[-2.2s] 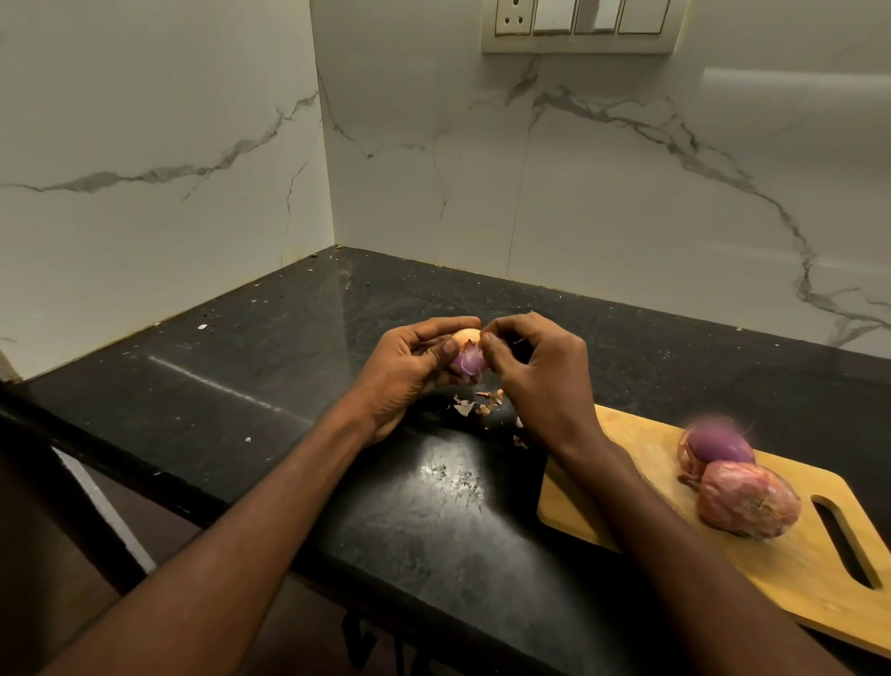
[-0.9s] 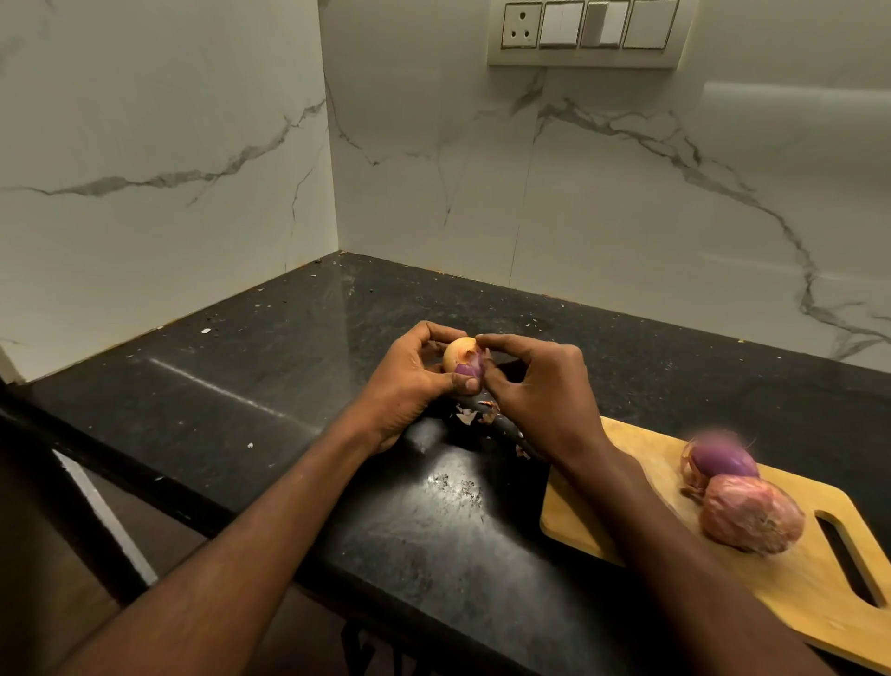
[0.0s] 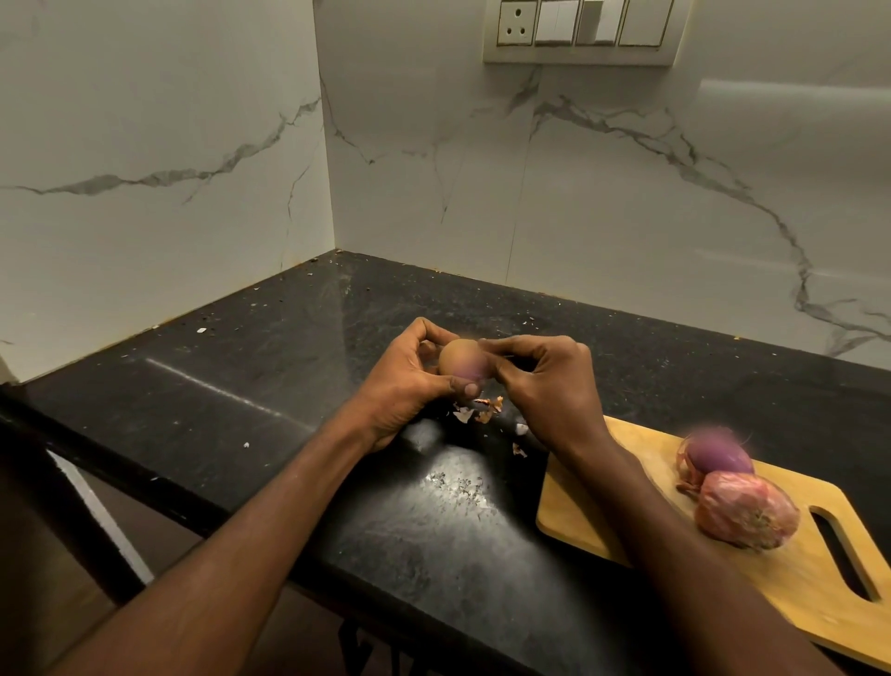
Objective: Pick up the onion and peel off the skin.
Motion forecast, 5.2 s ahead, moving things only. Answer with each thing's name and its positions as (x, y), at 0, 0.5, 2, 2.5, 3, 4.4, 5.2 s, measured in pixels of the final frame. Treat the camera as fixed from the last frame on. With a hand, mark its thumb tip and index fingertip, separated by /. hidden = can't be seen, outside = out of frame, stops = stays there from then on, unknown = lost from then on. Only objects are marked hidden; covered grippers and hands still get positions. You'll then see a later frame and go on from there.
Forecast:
right hand: (485, 360)/(486, 339) (482, 367)/(491, 366) (486, 350)/(487, 337) (491, 342)/(489, 333) (487, 349)/(489, 343) (481, 365)/(481, 354) (476, 368)/(480, 352)

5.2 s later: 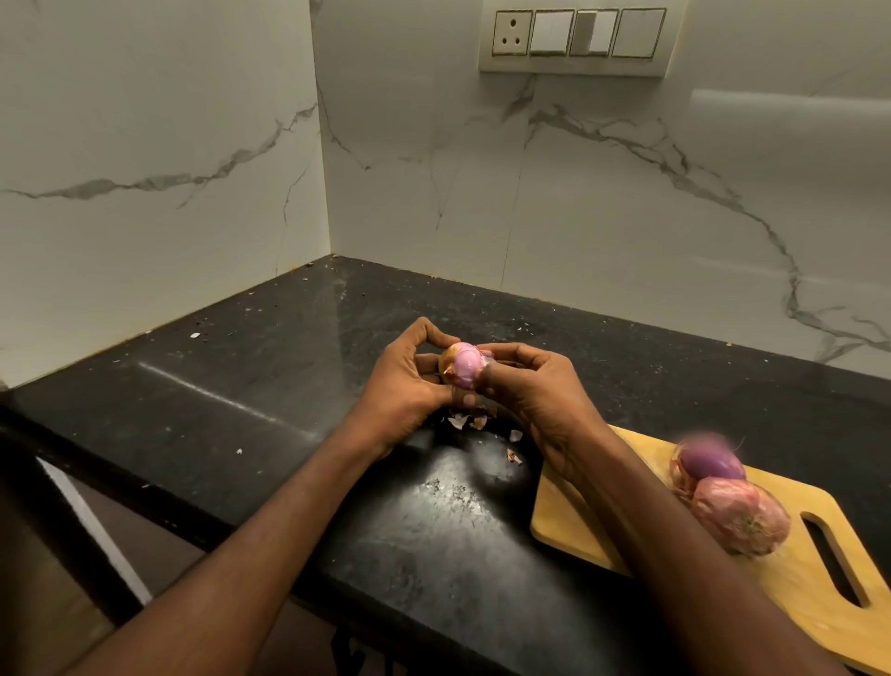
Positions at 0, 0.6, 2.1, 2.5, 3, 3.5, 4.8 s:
small red onion: (464, 365) (464, 366) (466, 371) (460, 367) (462, 356) (450, 345) (461, 369)
left hand: (474, 405)/(450, 356) (472, 403)/(452, 357) (473, 402)/(455, 359) (471, 398)/(454, 356) (465, 386)/(463, 347) (453, 366)/(454, 329) (466, 384)/(468, 346)
right hand: (471, 374)/(475, 358) (487, 375)/(480, 360) (483, 377)/(482, 365) (475, 362)/(479, 350) (488, 358)/(485, 353) (498, 363)/(492, 358) (481, 369)/(482, 356)

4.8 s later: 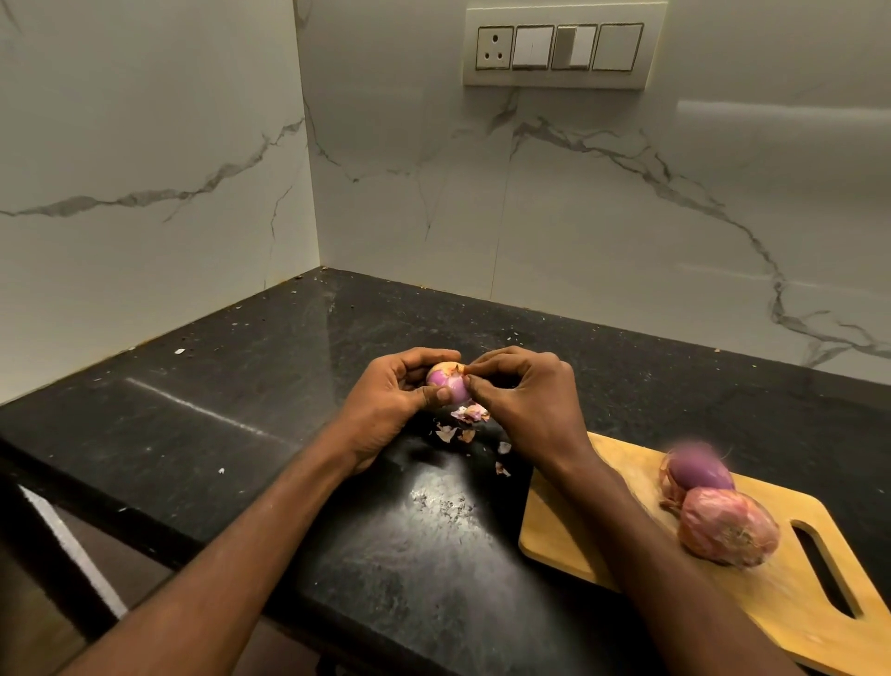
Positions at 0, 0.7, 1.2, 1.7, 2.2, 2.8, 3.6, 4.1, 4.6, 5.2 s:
left hand: (453, 397)/(455, 358) (449, 388)/(454, 360) (448, 382)/(462, 362) (450, 386)/(459, 364) (452, 393)/(463, 369) (457, 402)/(457, 371) (459, 405)/(434, 360) (465, 428)/(454, 374) (470, 427)/(460, 372) (471, 432)/(467, 376)
right hand: (469, 381)/(469, 368) (466, 376)/(470, 367) (454, 400)/(456, 375) (460, 397)/(456, 374) (459, 403)/(462, 394) (463, 402)/(459, 380) (477, 371)/(467, 353) (461, 390)/(465, 385) (460, 385)/(459, 370) (462, 392)/(466, 386)

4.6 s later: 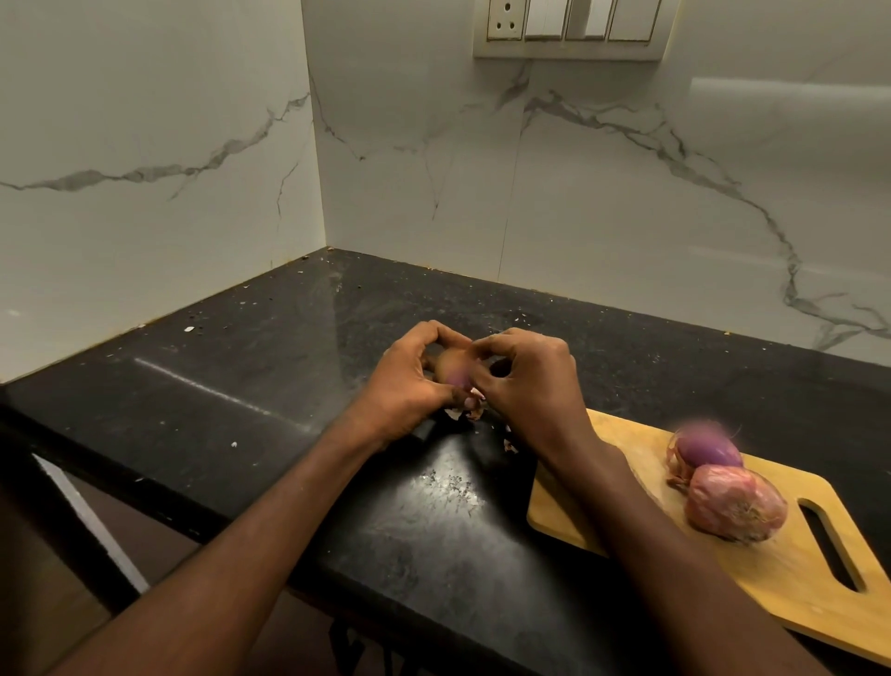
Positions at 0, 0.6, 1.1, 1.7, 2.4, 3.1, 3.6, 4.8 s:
small red onion: (455, 368) (462, 371) (451, 347) (452, 351) (456, 363) (454, 359) (463, 368) (462, 363)
left hand: (478, 404)/(469, 350) (479, 410)/(475, 354) (451, 344)/(457, 330) (463, 370)/(457, 331) (465, 392)/(463, 344) (463, 379)/(459, 338) (468, 397)/(463, 348) (467, 392)/(460, 346)
right hand: (468, 363)/(467, 348) (470, 370)/(475, 364) (493, 343)/(482, 327) (472, 350)/(476, 328) (465, 369)/(476, 350) (474, 356)/(476, 334) (471, 378)/(481, 354) (468, 371)/(475, 344)

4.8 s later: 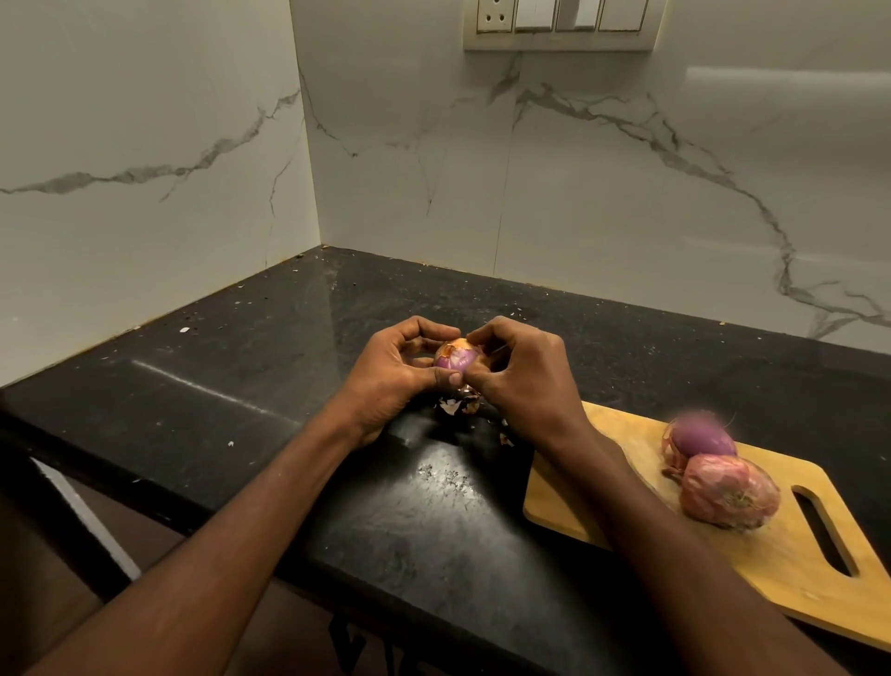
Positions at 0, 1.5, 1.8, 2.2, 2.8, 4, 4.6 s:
right hand: (463, 366)/(470, 339) (481, 350)/(477, 338) (474, 367)/(478, 363) (474, 369)/(482, 366) (476, 359)/(475, 345) (481, 341)/(477, 335) (474, 342)/(474, 333)

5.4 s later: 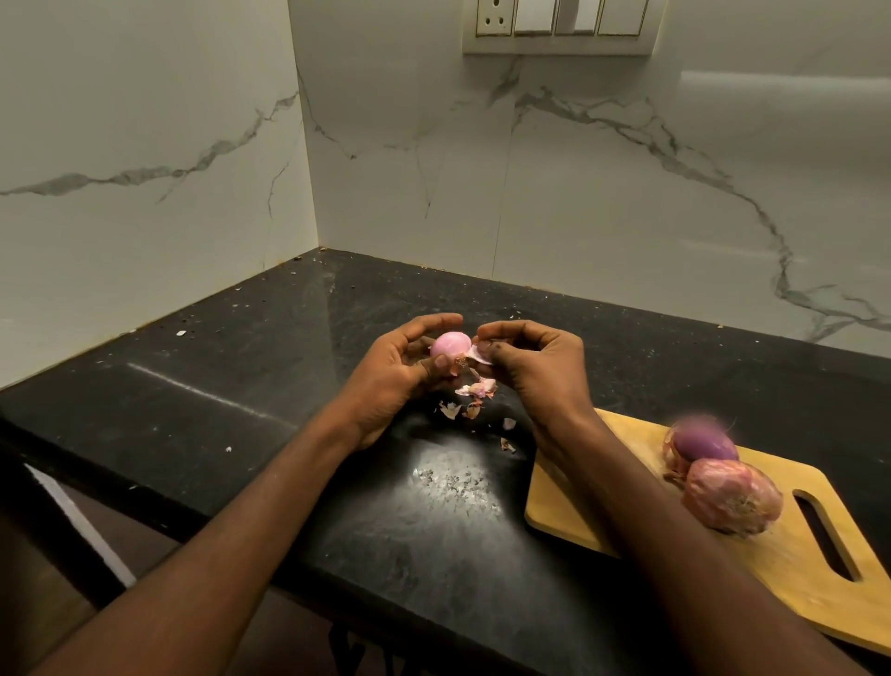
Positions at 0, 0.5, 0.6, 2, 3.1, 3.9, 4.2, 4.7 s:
left hand: (452, 360)/(459, 329) (439, 338)/(451, 328) (438, 334)/(456, 328) (436, 326)/(454, 339) (451, 354)/(442, 338) (450, 375)/(456, 323) (456, 369)/(458, 330) (455, 365)/(458, 335)
right hand: (484, 351)/(483, 337) (486, 352)/(476, 342) (477, 351)/(473, 338) (466, 354)/(468, 335) (477, 351)/(467, 342) (494, 339)/(479, 321) (481, 340)/(479, 326) (473, 352)/(473, 335)

